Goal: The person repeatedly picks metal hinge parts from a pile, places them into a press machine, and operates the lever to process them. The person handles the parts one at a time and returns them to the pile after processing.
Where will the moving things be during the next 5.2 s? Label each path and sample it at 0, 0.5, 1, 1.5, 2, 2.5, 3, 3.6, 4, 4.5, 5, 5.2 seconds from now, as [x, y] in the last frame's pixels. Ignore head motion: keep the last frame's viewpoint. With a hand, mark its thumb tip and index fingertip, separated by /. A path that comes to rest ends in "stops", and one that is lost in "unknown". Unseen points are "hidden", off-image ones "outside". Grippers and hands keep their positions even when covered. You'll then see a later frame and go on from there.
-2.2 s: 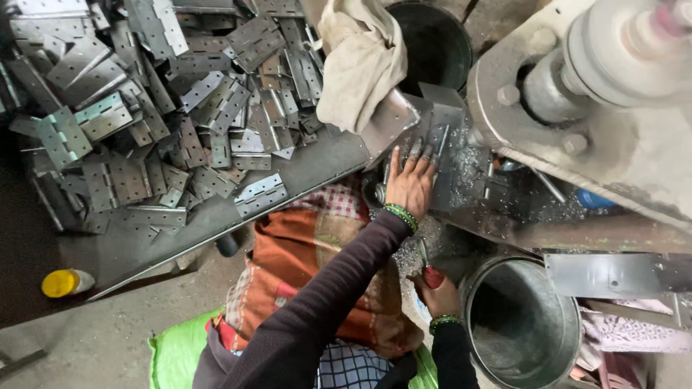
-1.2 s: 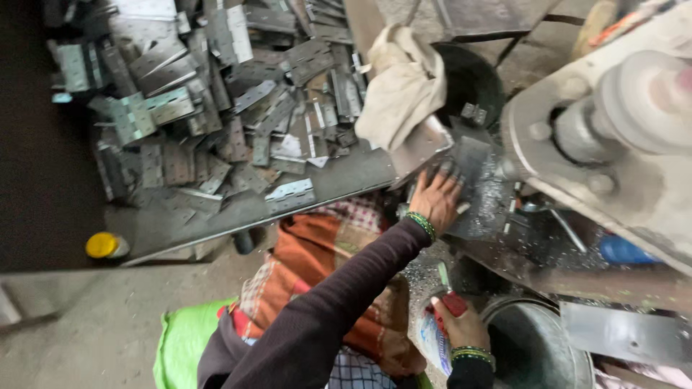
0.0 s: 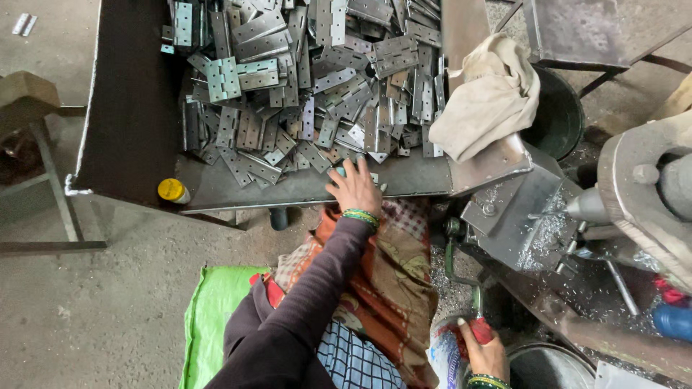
crank lever with red handle: [477, 308] [474, 308] [472, 308] [472, 308] [471, 310] [470, 310] [470, 310] [468, 311] [467, 315] [480, 315] [463, 319] [482, 319]
steel hinge: [355, 177] [368, 178] [371, 177] [394, 176] [405, 178] [432, 179] [433, 176] [435, 179] [483, 217] [510, 236] [518, 225] [523, 221]
left hand: [369, 185]/[358, 154] [369, 186]/[359, 158] [376, 185]/[360, 160] [388, 182]/[372, 159] [399, 188]/[387, 169] [418, 191]/[409, 172] [415, 160]/[397, 150] [423, 175]/[415, 167] [466, 234]/[473, 216] [480, 254]/[497, 229] [492, 251]/[505, 228] [494, 247]/[506, 224]
right hand: [461, 321]/[476, 333] [457, 322]/[474, 331] [457, 321]/[471, 328] [457, 322]/[471, 331] [455, 322]/[464, 328] [456, 323]/[466, 328] [455, 323]/[466, 328] [454, 323]/[469, 327] [452, 326]/[466, 327] [462, 323]/[471, 331] [446, 327]/[454, 337] [467, 330]/[484, 340]

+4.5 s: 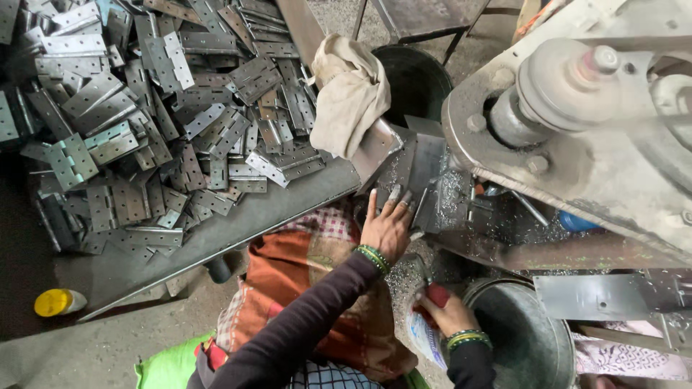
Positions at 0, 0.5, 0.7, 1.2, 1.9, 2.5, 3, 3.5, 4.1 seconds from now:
steel hinge: [418, 205] [422, 193] [424, 188] [424, 188] [425, 186] [428, 178] stops
left hand: [404, 229]/[410, 202] [413, 223]/[416, 198] [413, 219]/[416, 194] [414, 217]/[417, 193] [417, 218]/[418, 196] [419, 206]/[420, 186] [418, 212]/[419, 195] [415, 213]/[418, 194] [415, 205]/[419, 188]
right hand: [416, 296]/[429, 299] [406, 306]/[419, 311] [423, 300]/[442, 302] [422, 299]/[441, 302] [431, 290]/[456, 291] [430, 287]/[454, 293] [429, 292]/[452, 294] [419, 299]/[432, 295] [421, 300]/[436, 305]

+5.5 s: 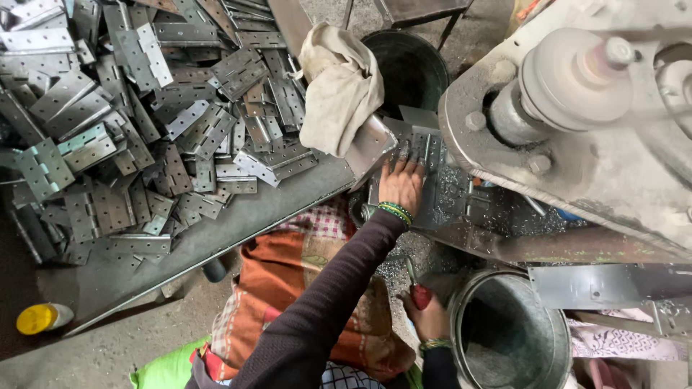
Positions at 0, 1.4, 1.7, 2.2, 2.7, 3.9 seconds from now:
crank lever with red handle: [415, 284] [424, 271] [428, 273] [417, 283] stops
steel hinge: [424, 151] [427, 201] [420, 200] [417, 187] [418, 185] [420, 174]
left hand: [417, 172]/[421, 158] [430, 235]/[431, 205] [425, 222]/[411, 188] [415, 214]/[412, 187] [407, 217]/[411, 193] [406, 208]/[409, 187]
right hand: [405, 293]/[420, 296] [415, 291]/[437, 287] [420, 286]/[440, 285] [406, 295]/[420, 292] [401, 295]/[414, 296] [400, 293]/[415, 292]

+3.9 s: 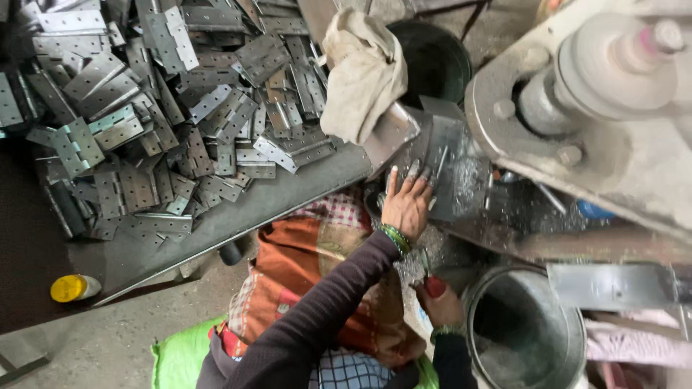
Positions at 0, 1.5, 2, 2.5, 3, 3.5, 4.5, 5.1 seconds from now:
crank lever with red handle: [429, 274] [437, 269] [437, 258] [435, 261] [432, 260] [433, 261] [444, 263] [445, 266]
steel hinge: [439, 166] [445, 129] hidden hidden hidden hidden hidden hidden
steel hinge: [309, 148] [309, 148] [305, 149] [310, 144] [312, 150] [307, 144] [435, 181] [437, 183]
left hand: [423, 200]/[427, 179] [437, 182]/[439, 152] [328, 173]/[328, 154] [316, 155]/[310, 143] [301, 154]/[298, 140] [309, 152]/[297, 142] [434, 206]/[428, 179] [437, 213]/[430, 184]
right hand: [413, 285]/[427, 285] [426, 284]/[444, 285] [427, 277]/[446, 279] [426, 279]/[446, 278] [424, 276]/[444, 278] [424, 279]/[443, 277] [438, 278]/[460, 283] [437, 281]/[457, 282]

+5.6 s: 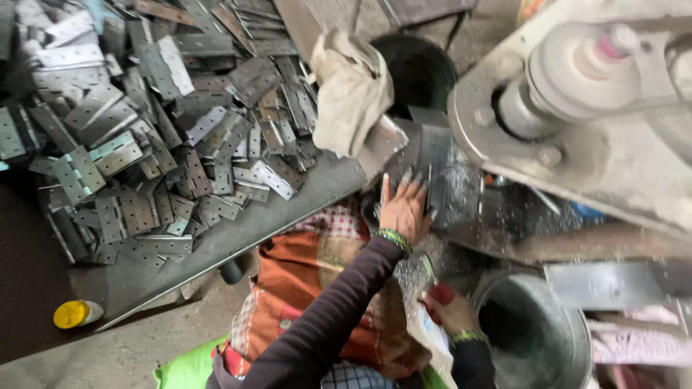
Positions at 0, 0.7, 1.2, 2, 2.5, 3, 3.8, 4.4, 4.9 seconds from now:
crank lever with red handle: [434, 281] [440, 279] [433, 280] [432, 258] [434, 260] [435, 259] [439, 275] stops
steel hinge: [428, 186] [428, 183] [431, 176] [422, 163] [425, 162] [426, 164] [430, 168] [433, 158] [432, 155]
left hand: [429, 217]/[423, 186] [430, 209]/[423, 184] [426, 201]/[425, 176] [427, 183]/[421, 160] [429, 182]/[420, 163] [424, 187]/[420, 168] [423, 197]/[422, 179] [424, 185]/[429, 161] [436, 185]/[429, 158]
right hand: [425, 293]/[437, 287] [429, 294]/[446, 294] [423, 292]/[433, 291] [426, 276]/[448, 267] [428, 278]/[448, 278] [428, 278]/[450, 274] [434, 294]/[453, 294] [437, 294]/[454, 295] [431, 294]/[445, 292]

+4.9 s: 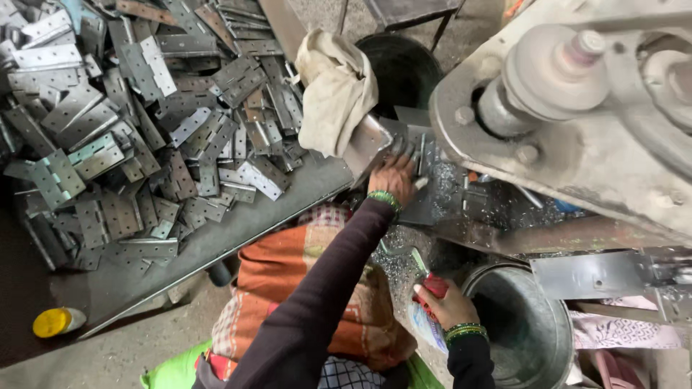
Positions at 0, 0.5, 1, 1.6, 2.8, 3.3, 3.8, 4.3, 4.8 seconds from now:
crank lever with red handle: [426, 272] [427, 266] [428, 270] [423, 278] [413, 279] [407, 280] [416, 280] [424, 277] [422, 279]
steel hinge: [418, 153] [418, 215] [427, 188] [418, 183] [412, 189] [406, 189] [409, 194] [410, 196] [409, 189]
left hand: [422, 183]/[416, 157] [404, 210]/[420, 205] [427, 223]/[428, 194] [418, 212]/[415, 179] [402, 218]/[405, 197] [398, 214]/[398, 194] [397, 226]/[401, 206] [400, 223]/[402, 203] [400, 215]/[403, 202]
right hand: [420, 291]/[434, 288] [419, 281]/[436, 281] [420, 287]/[439, 281] [415, 291]/[430, 285] [401, 294]/[419, 292] [398, 293]/[413, 285] [410, 299]/[424, 295] [419, 296]/[424, 298] [416, 296]/[429, 295]

